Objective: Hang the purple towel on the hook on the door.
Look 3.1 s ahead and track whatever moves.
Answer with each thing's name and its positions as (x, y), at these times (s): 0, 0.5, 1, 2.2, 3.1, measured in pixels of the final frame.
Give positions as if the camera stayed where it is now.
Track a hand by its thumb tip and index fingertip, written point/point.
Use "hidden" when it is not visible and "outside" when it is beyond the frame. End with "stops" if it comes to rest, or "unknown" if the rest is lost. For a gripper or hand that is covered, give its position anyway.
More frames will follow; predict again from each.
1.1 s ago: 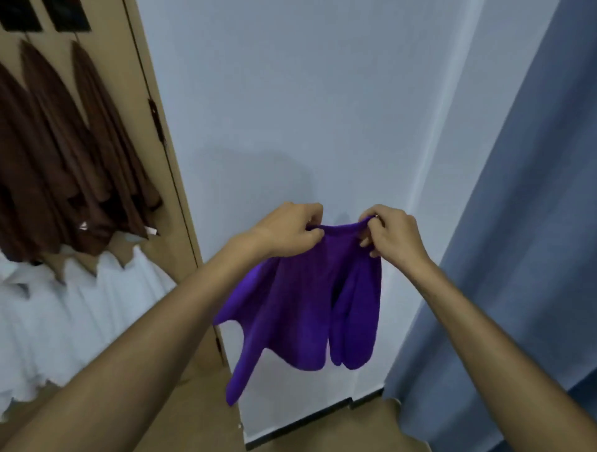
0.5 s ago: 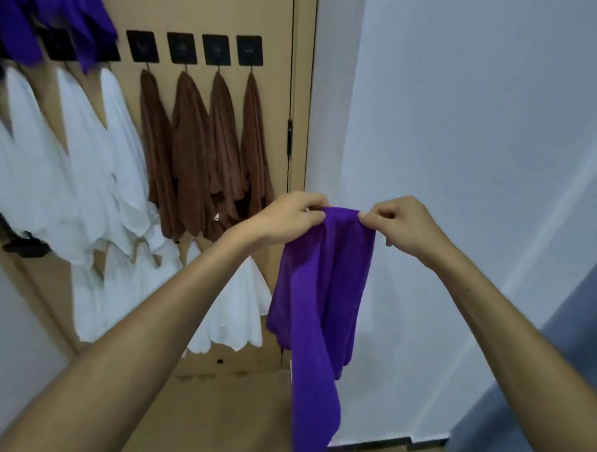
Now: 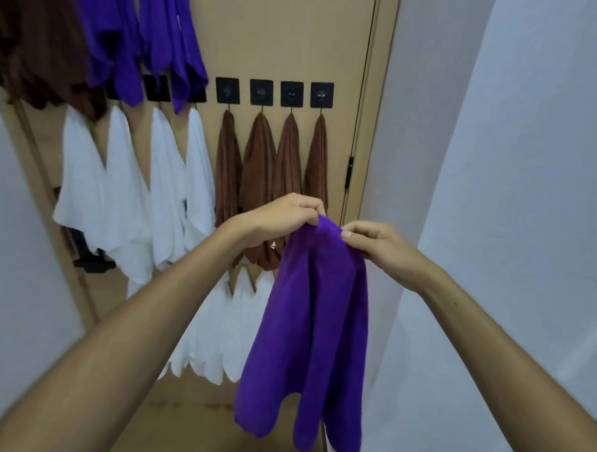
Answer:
purple towel: (312, 326) (243, 275) (234, 150) (241, 1) (234, 28)
left hand: (311, 223)/(319, 231) (248, 182)/(252, 190) (222, 98)/(225, 106) outside outside
right hand: (340, 236)/(332, 246) (269, 187)/(264, 198) (249, 112)/(242, 117) outside outside

